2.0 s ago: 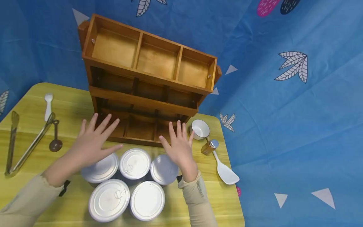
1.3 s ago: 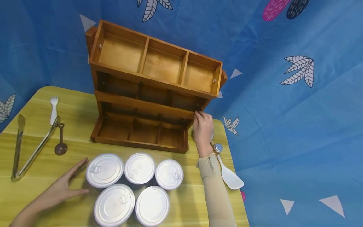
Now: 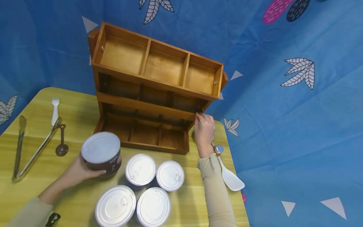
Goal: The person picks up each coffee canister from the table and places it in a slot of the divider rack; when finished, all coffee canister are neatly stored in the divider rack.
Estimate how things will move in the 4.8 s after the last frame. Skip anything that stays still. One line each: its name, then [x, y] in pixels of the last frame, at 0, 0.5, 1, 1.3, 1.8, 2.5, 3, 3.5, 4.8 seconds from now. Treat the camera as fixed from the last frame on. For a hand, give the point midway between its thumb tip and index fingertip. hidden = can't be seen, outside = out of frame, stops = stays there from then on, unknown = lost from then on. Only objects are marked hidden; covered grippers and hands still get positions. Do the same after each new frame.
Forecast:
large brown coffee canister: [102, 154] [114, 127] [120, 119] [120, 121] stops
medium brown coffee canister: [141, 172] [141, 172] [141, 172] [141, 172] [141, 172] [140, 172] [136, 166] [146, 140] [153, 130]
left hand: [103, 155] [117, 124] [119, 119] [119, 123] [113, 128] [139, 170] [137, 164] [146, 137] [150, 131]

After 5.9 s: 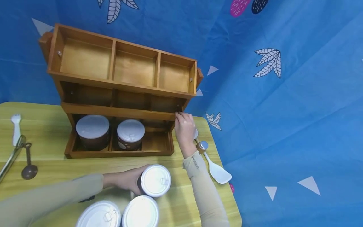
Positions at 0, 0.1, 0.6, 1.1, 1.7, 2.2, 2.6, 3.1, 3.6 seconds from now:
small reddish-brown coffee canister: [154, 181] [155, 181] [157, 168] [162, 144] [164, 136] [162, 132] [162, 134] [160, 135] [158, 136]
left hand: [154, 181] [155, 181] [158, 164] [164, 139] [162, 133] [161, 131] [160, 135] [158, 141] [130, 152]

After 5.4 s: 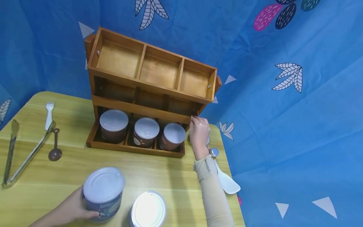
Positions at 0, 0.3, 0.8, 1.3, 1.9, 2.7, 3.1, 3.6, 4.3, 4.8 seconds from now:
large blue coffee canister: [104, 194] [102, 171] [95, 91] [110, 32] [119, 46] stops
medium blue coffee canister: [148, 210] [148, 210] [148, 210] [148, 210] [148, 210] [148, 210] [148, 210] [148, 210] [147, 212] [147, 191]
left hand: [103, 189] [102, 165] [97, 91] [114, 41] [120, 53] [116, 65] [129, 151] [139, 206] [149, 210] [149, 188]

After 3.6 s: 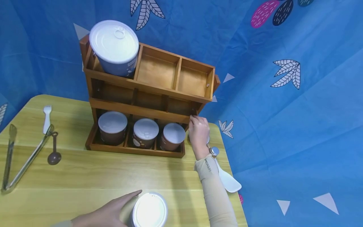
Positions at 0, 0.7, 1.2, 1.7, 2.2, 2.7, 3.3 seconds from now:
medium blue coffee canister: [149, 211] [149, 211] [149, 191] [157, 119] [172, 62] [171, 54] hidden
left hand: [141, 207] [150, 210] [149, 189] [156, 119] [169, 68] [169, 60] unknown

